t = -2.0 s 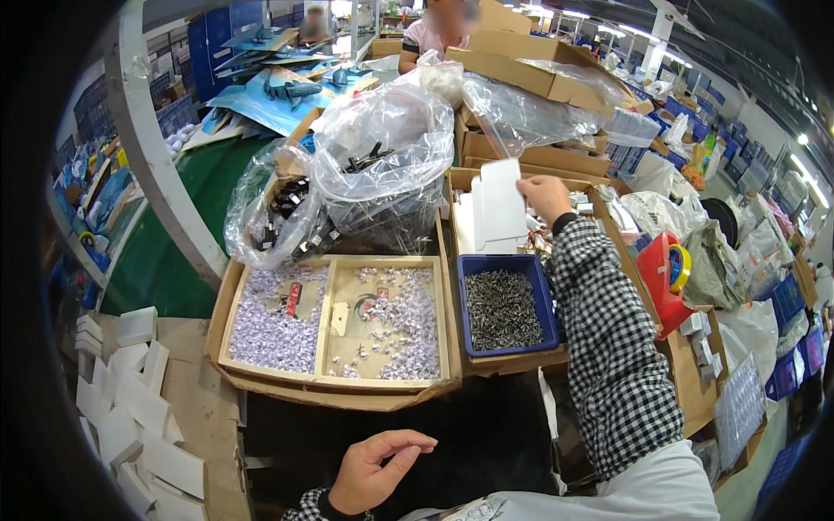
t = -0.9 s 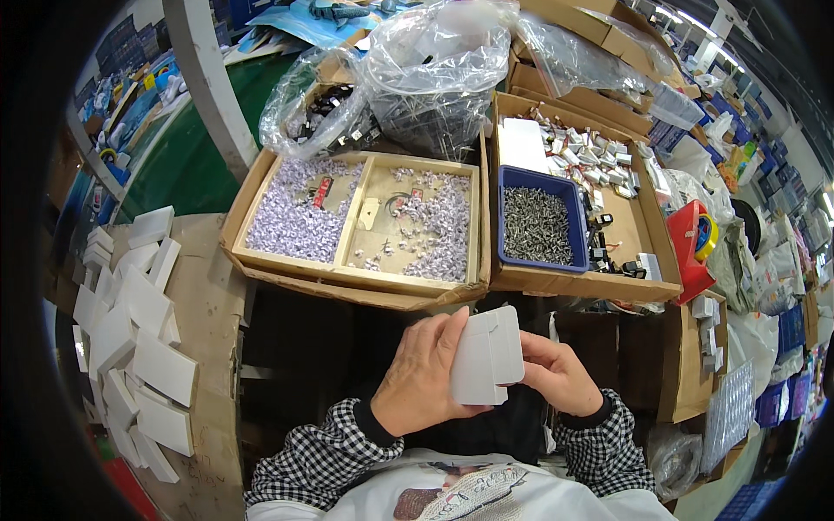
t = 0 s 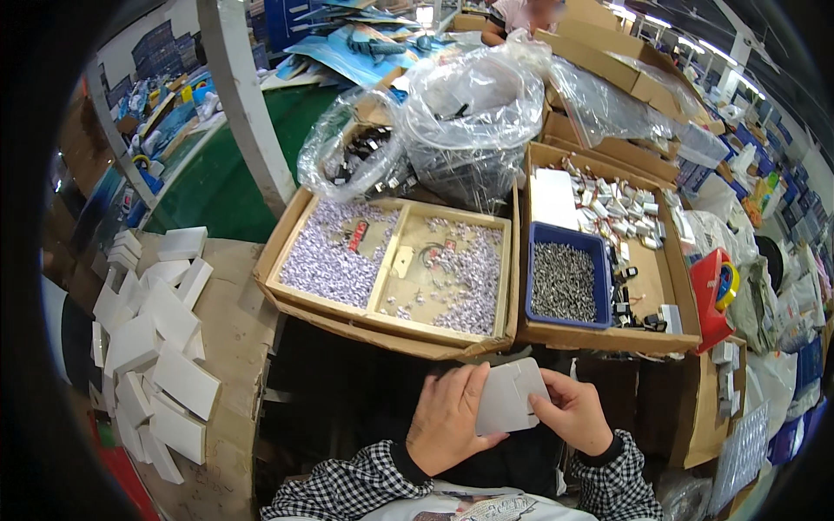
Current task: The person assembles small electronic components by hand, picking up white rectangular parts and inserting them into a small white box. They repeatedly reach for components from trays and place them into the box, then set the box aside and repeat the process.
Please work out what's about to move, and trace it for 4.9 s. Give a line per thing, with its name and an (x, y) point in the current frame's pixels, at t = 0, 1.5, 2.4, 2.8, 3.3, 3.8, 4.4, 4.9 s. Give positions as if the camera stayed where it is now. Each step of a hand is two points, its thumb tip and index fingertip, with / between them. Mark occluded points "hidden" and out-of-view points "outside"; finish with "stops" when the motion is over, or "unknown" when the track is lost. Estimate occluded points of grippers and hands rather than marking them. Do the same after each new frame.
small white cardboard box: (509, 397) (495, 441) (504, 445) (495, 458) (499, 465) (514, 422) (507, 427) (494, 462)
left hand: (500, 432)/(484, 364) (478, 445)/(482, 403) (494, 427)/(498, 411) (486, 438)/(495, 426) (491, 439)/(492, 421) (507, 442)/(503, 389) (512, 451)/(493, 395) (483, 457)/(493, 428)
right hand: (530, 400)/(526, 373) (521, 435)/(527, 413) (533, 433)/(534, 420) (527, 445)/(521, 431) (511, 447)/(502, 425) (528, 418)/(530, 398) (524, 430)/(521, 400) (511, 458)/(514, 432)

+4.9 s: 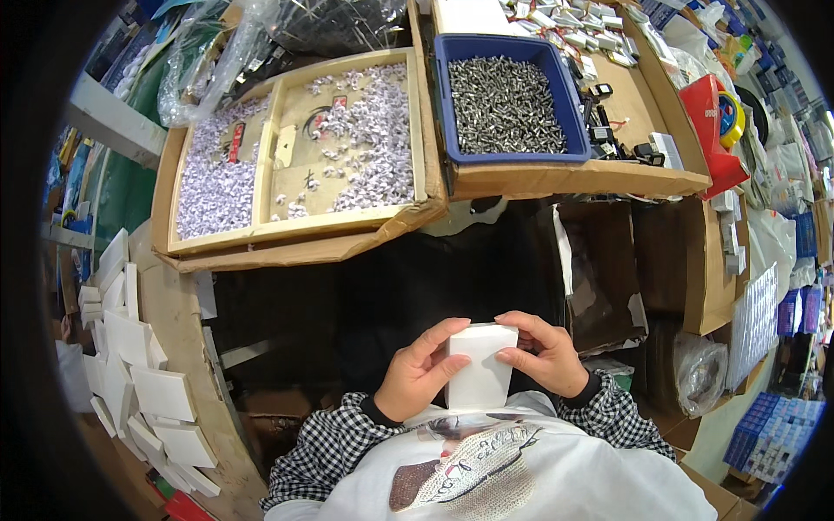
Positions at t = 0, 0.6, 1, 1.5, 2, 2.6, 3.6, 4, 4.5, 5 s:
small white cardboard box: (480, 366) (482, 366) (482, 363) (480, 358) (476, 359) (473, 354) (471, 365) (471, 362) (469, 362) (514, 373)
piece of clear tape: hidden hidden hidden (730, 162) (740, 172) (719, 181) (497, 337) (491, 334) hidden hidden
left hand: (464, 363)/(466, 322) (465, 361)/(470, 334) (467, 350)/(470, 327) (466, 344)/(467, 323) (459, 343)/(462, 320) (459, 349)/(451, 318) (466, 372)/(464, 327) (466, 376)/(483, 332) (469, 358)/(459, 333) (478, 376)/(526, 324)
right hand: (498, 355)/(495, 321) (501, 359)/(502, 337) (559, 316)/(557, 292) (742, 164)/(732, 158) (757, 167)/(747, 169) (725, 191)/(717, 184) (501, 344)/(503, 324) (496, 340)/(498, 324) (472, 382)/(478, 347) (496, 337)/(485, 316)

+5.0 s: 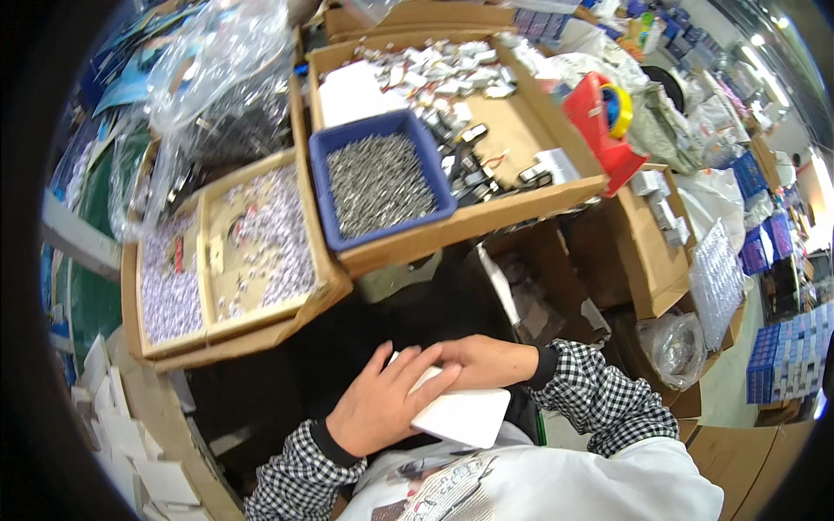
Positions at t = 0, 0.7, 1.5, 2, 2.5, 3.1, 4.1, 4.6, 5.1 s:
small white cardboard box: (459, 410) (434, 383) (429, 371) (422, 372) (400, 375) (410, 400) (405, 390) stops
small folded paper leaflet: (558, 165) (559, 172) (505, 108) (509, 121) (489, 133) (396, 366) hidden hidden hidden
small black cable component: hidden (474, 136) (474, 136) (474, 136) (474, 136) (474, 136) (470, 144) (508, 159) (481, 156)
left hand: (430, 420)/(453, 365) (417, 418)/(431, 355) (410, 395)/(432, 352) (408, 402)/(425, 350) (353, 385)/(424, 357) (368, 397)/(432, 368) (366, 415)/(429, 364) (385, 409)/(428, 363) (387, 412)/(424, 365)
right hand: (431, 383)/(421, 366) (564, 164)/(560, 155) (507, 105)/(498, 92) (512, 120)/(506, 97) (500, 134)/(488, 100) (418, 383)/(381, 358) (483, 143)/(475, 140) (498, 146)/(495, 143) (474, 149)/(480, 152)

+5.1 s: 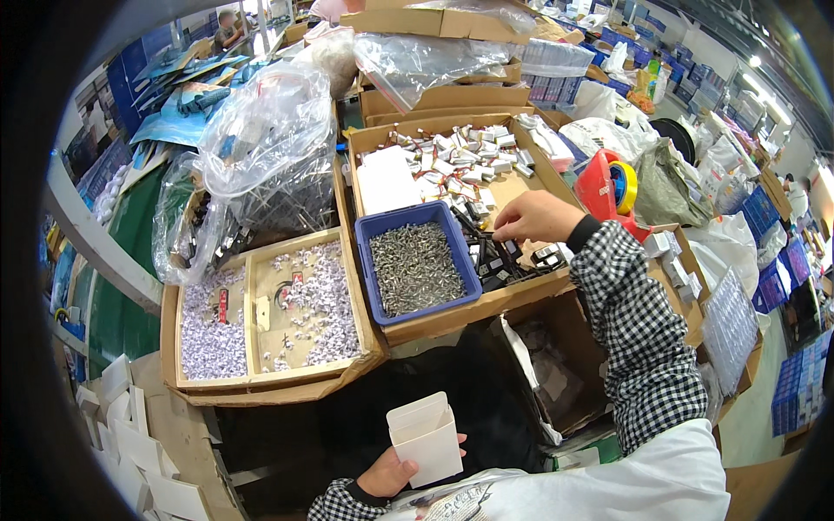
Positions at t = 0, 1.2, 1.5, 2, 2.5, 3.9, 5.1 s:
small white cardboard box: (426, 442) (426, 440) (412, 424) (419, 424) (410, 419) (384, 421) (404, 436)
small black cable component: (503, 240) (387, 430) (376, 432) (427, 417) (415, 415) hidden hidden
left hand: (415, 459)/(448, 423) (443, 458)/(446, 424) (434, 449)/(425, 410) (428, 453)/(427, 418) (417, 450)/(418, 414) (393, 449)/(394, 416) (425, 459)/(416, 413)
right hand: (497, 234)/(501, 235) (405, 432)/(392, 419) (419, 428)/(382, 422) (336, 322)/(324, 316) (308, 311)/(305, 301) (233, 312)/(231, 303) (428, 259)/(430, 254)

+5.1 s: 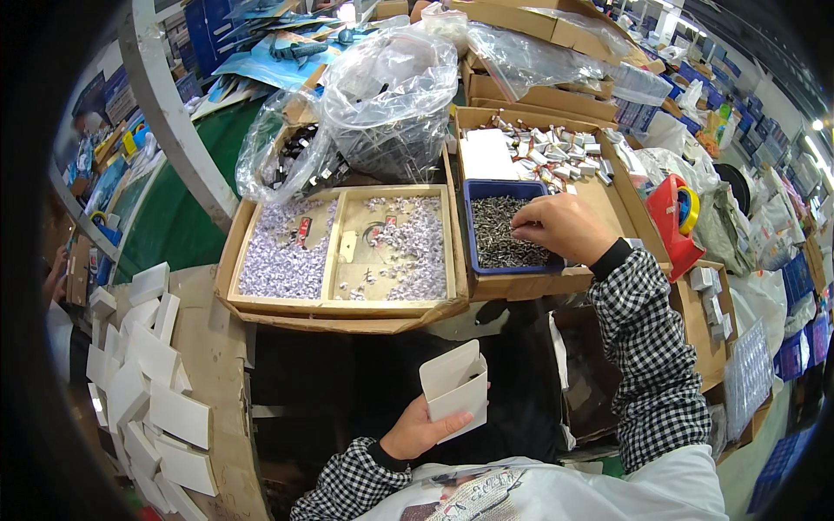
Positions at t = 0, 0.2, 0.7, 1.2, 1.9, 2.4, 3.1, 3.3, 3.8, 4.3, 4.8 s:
small white cardboard box: (456, 392) (458, 388) (464, 383) (465, 388) (474, 423) (469, 422) (472, 428) stops
left hand: (472, 418)/(471, 374) (474, 413)/(474, 370) (477, 407)/(478, 368) (475, 409)/(477, 375) (454, 420)/(458, 404) (445, 402)/(457, 386) (465, 417)/(470, 398) (465, 424)/(474, 406) (450, 422)/(472, 421) (465, 439)/(469, 416) (475, 426)/(472, 398)
right hand: (520, 231)/(520, 227) (518, 230)/(518, 224) (511, 246)/(512, 237) (495, 367)/(493, 340) (500, 411)/(495, 403) (490, 401)/(477, 386) (492, 415)/(480, 401) (492, 417)/(483, 405) (496, 425)/(488, 410) (491, 435)/(486, 411) (496, 425)/(488, 404)

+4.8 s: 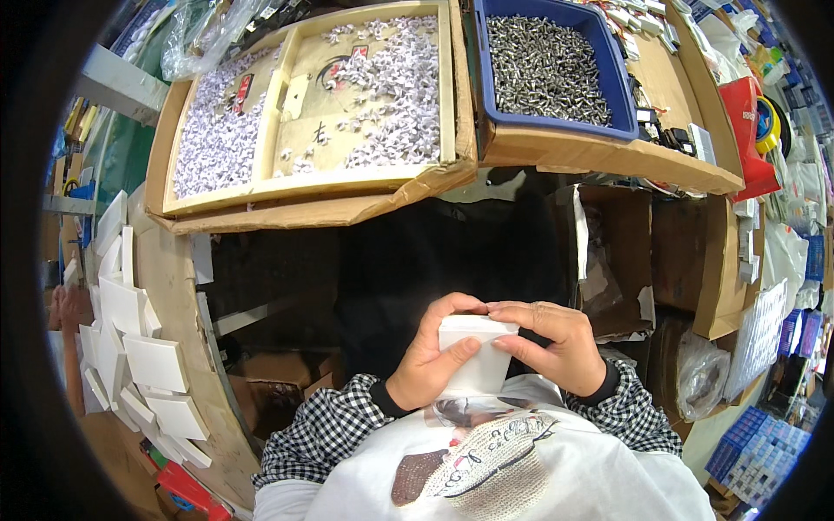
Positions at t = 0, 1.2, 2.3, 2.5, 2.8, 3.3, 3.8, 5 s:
small white cardboard box: (474, 356) (476, 359) (463, 347) (463, 347) (462, 348) (461, 351) (463, 339) (473, 342)
piece of clear tape: hidden hidden (761, 167) (766, 166) (775, 174) (759, 184) (674, 216) (485, 322)
left hand: (477, 346)/(475, 305) (474, 357)/(477, 335) (453, 328)/(456, 308) (453, 328)/(456, 307) (453, 328)/(454, 308) (450, 329)/(452, 310) (456, 323)/(451, 301) (469, 346)/(477, 319)
right hand: (503, 349)/(496, 319) (505, 348)/(502, 328) (771, 170)/(761, 166) (775, 168)/(767, 164) (790, 183)/(780, 182) (760, 200)/(753, 191) (674, 233)/(666, 228) (489, 336)/(494, 303)

